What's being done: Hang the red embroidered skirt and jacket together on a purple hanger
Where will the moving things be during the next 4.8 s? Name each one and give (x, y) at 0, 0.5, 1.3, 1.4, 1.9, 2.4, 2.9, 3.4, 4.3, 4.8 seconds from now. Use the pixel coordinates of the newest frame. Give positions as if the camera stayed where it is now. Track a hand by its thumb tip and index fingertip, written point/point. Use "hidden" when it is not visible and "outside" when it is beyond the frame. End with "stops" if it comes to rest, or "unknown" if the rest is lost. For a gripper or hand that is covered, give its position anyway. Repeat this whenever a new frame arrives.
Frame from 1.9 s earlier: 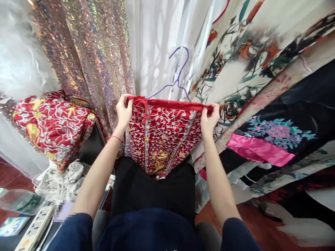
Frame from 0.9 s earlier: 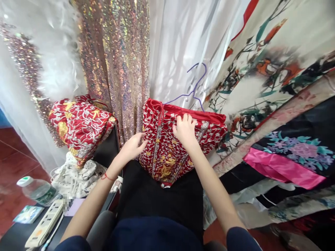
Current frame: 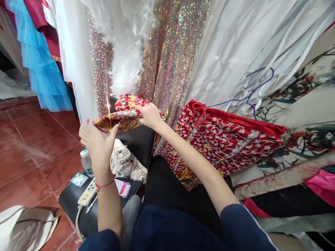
red embroidered skirt: (217, 143) (217, 143) (223, 144) (226, 145) (242, 140) (252, 135) stops
red and gold embroidered jacket: (126, 114) (172, 135) (167, 123) (166, 122) (182, 119) (186, 120) (177, 118) (170, 117) (190, 122) (206, 123)
left hand: (120, 126)/(92, 117) (146, 126)/(150, 124) (176, 86)/(171, 86) (174, 85)/(170, 85) (209, 88)/(192, 87) (219, 74)/(202, 82) (192, 76)/(184, 76) (184, 73)/(179, 73) (225, 93)/(210, 95) (248, 84)/(231, 95)
right hand: (137, 117)/(135, 110) (180, 111)/(185, 115) (195, 102)/(198, 102) (195, 102)/(196, 105) (196, 99)/(200, 96) (196, 95)/(194, 92) (193, 96)/(190, 96) (178, 84)/(179, 84) (260, 101)/(253, 104) (239, 114)/(234, 117)

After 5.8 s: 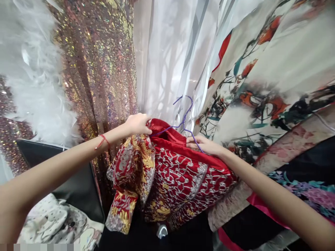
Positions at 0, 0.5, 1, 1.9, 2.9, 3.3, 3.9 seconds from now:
red and gold embroidered jacket: (133, 167) (139, 158) (134, 155) (143, 147) (149, 144) (152, 157) (162, 153)
left hand: (150, 132)/(149, 128) (143, 157)/(128, 155) (133, 134)/(130, 130) (132, 131)/(130, 132) (136, 141)/(133, 135) (185, 146)/(183, 136) (211, 139)/(210, 133)
right hand: (186, 147)/(190, 149) (192, 138)/(192, 142) (190, 143)/(187, 143) (201, 144)/(197, 141) (215, 141)/(211, 141) (221, 141)/(218, 143) (234, 158)/(233, 168)

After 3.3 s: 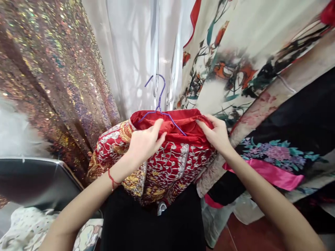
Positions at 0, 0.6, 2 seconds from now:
red and gold embroidered jacket: (131, 150) (141, 144) (149, 145)
left hand: (163, 132)/(160, 122) (186, 120)/(185, 114) (181, 169)/(181, 164)
right hand: (196, 121)/(195, 123) (209, 135)/(210, 144) (192, 167)/(189, 168)

